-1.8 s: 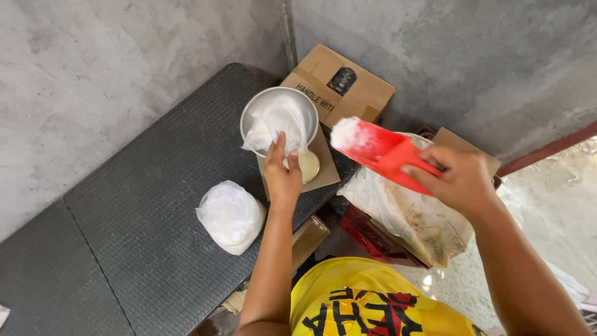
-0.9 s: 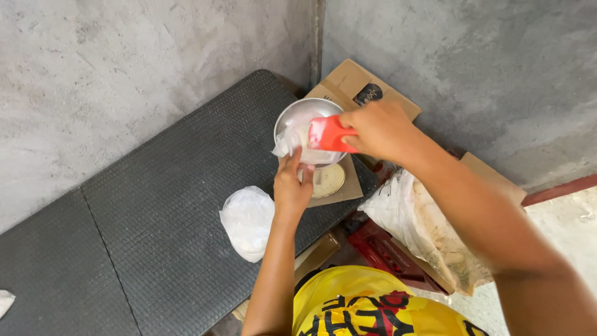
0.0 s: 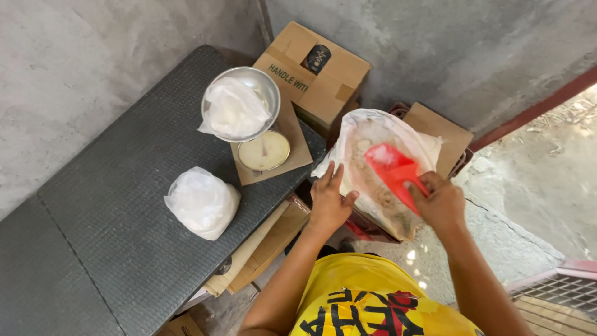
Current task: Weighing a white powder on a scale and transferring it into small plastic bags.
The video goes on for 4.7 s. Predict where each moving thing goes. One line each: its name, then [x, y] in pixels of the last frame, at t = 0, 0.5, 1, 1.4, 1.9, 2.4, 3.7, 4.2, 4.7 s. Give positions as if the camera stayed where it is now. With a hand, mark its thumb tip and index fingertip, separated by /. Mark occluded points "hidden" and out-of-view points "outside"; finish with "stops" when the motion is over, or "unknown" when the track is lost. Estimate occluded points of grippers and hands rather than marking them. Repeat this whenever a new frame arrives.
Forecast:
red plastic scoop: [396, 174] [392, 166] [396, 175] [402, 178] [366, 132] [249, 109] [390, 196] [391, 178] [381, 163]
left hand: [356, 194]/[340, 166] [370, 208]/[352, 178] [368, 207]/[352, 177] [363, 199]/[350, 171] [251, 118]/[224, 100] [246, 141]/[225, 121] [357, 194]/[360, 194] [363, 193]/[357, 183] [357, 187]/[350, 175]
right hand: [409, 185]/[420, 182] [396, 179]/[404, 173] [405, 188]/[414, 185] [416, 193]/[424, 189] [387, 143]/[396, 140] [266, 109]/[265, 95] [402, 203]/[411, 207] [400, 195]/[409, 192] [389, 176]/[397, 169]

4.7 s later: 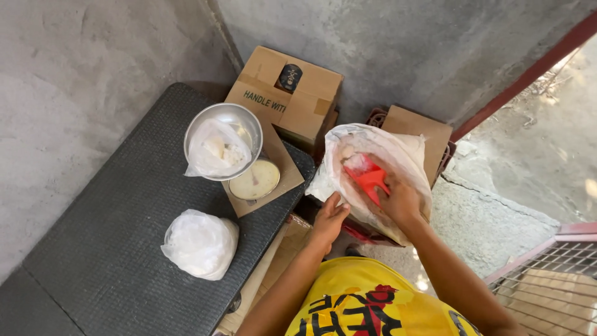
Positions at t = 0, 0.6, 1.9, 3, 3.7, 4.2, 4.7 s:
red plastic scoop: [367, 176] [349, 160] [360, 150] [378, 178] [313, 125] [259, 132] [243, 150]
small plastic bag of white powder: [217, 149] [217, 149] [217, 149] [217, 149] [217, 149] [216, 151] [207, 157]
left hand: [347, 205]/[338, 192] [228, 175]/[195, 160] [264, 188]/[250, 170] [351, 202]/[341, 181] [265, 163]/[250, 138] [203, 169]/[209, 169] [196, 174]/[200, 163]
right hand: [377, 188]/[384, 180] [373, 169]/[381, 161] [372, 157]/[376, 154] [390, 191]/[397, 185] [336, 138]/[345, 129] [282, 142]/[289, 128] [269, 157]/[265, 153]

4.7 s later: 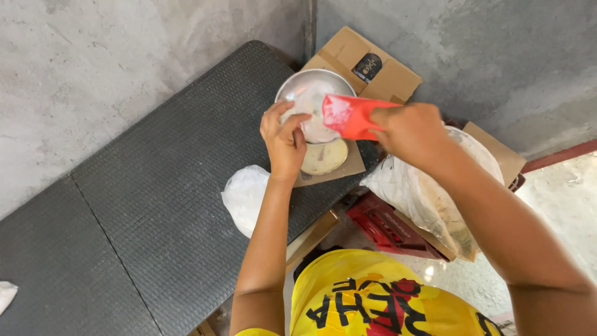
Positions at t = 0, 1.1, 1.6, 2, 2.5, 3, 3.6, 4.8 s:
red plastic scoop: [355, 118] [454, 203] [454, 203] [454, 203] [454, 203] hidden hidden hidden
small plastic bag of white powder: [312, 116] [321, 111] [305, 105] [324, 89] [292, 94] [254, 185] [193, 301] [152, 299]
left hand: [295, 131]/[307, 119] [313, 161]/[303, 141] [328, 137]/[280, 91] [319, 87]/[319, 64] [323, 121]/[278, 96] [275, 187]/[284, 182] [200, 280]/[205, 275] [141, 285]/[139, 280]
right hand: [383, 132]/[379, 127] [391, 156]/[396, 120] [304, 95]/[287, 73] [368, 52]/[375, 5] [288, 94]/[284, 91] [236, 182]/[230, 183] [195, 273]/[201, 256] [158, 262]/[163, 266]

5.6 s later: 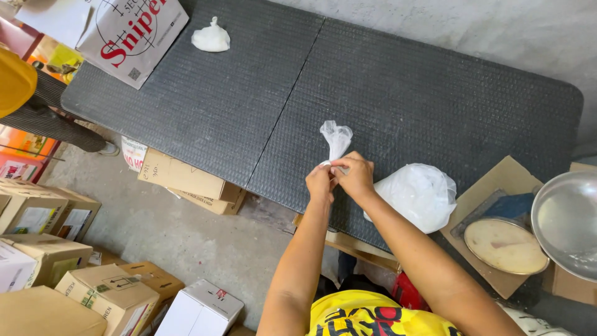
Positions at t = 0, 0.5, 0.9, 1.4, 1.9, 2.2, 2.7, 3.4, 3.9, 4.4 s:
small plastic bag of white powder: [336, 149] [336, 154] [336, 157] [329, 168] [324, 169] [329, 171] [331, 173] [330, 163] [320, 169] [236, 93]
left hand: [328, 164]/[332, 162] [328, 167]/[328, 165] [327, 170]/[330, 168] [328, 174]/[326, 173] [324, 169]/[328, 172] [323, 167]/[323, 170] [324, 177]/[320, 168] [327, 179]/[328, 169] [310, 167]/[308, 164] [219, 92]/[219, 89]
right hand: [332, 169]/[334, 164] [332, 171]/[334, 170] [330, 173]/[333, 171] [331, 175]/[334, 173] [330, 174]/[335, 172] [327, 172]/[330, 172] [334, 169]/[335, 167] [336, 175]/[341, 153] [320, 159]/[320, 160] [249, 91]/[248, 91]

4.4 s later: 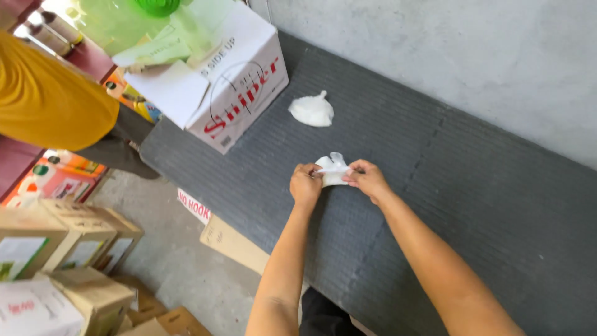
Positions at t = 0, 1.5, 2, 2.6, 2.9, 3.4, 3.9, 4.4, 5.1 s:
small plastic bag of white powder: [333, 172] [306, 144] stops
left hand: [320, 172]/[320, 169] outside/[478, 331] outside outside outside outside outside outside outside
right hand: [348, 171]/[347, 170] outside/[482, 329] outside outside outside outside outside outside outside

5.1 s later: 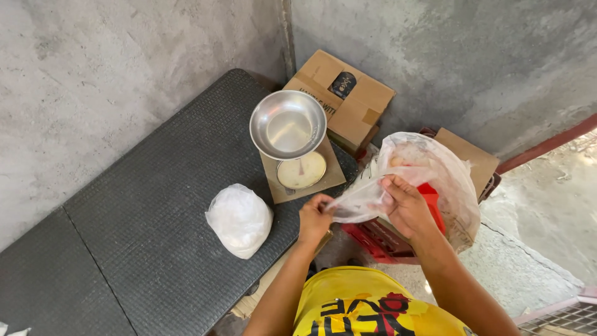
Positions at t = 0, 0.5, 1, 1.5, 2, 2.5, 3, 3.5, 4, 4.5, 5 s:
red plastic scoop: [430, 203] [430, 203] [430, 203] [430, 203] [430, 203] [430, 203] [430, 203] [408, 197] [414, 197] [404, 180] [415, 188]
thin translucent plastic bag: [366, 198] [368, 205] [369, 185] [351, 173] [275, 117] [286, 136] [291, 136] [293, 135] stops
left hand: [334, 207]/[333, 202] [359, 215]/[356, 208] [349, 199]/[343, 171] [318, 178]/[327, 163] [276, 145]/[274, 143] [269, 146]/[271, 138] [279, 154]/[279, 138] [276, 160]/[275, 137] [281, 149]/[277, 142] [275, 152]/[281, 138] [276, 150]/[278, 134]
right hand: [389, 184]/[385, 185] [399, 188]/[389, 183] [381, 195]/[389, 175] [374, 182]/[371, 163] [282, 143]/[272, 137] [304, 130]/[294, 124] [356, 184]/[353, 170] [419, 216]/[431, 203] [418, 212]/[433, 197] [406, 194]/[414, 188] [421, 202]/[435, 200]

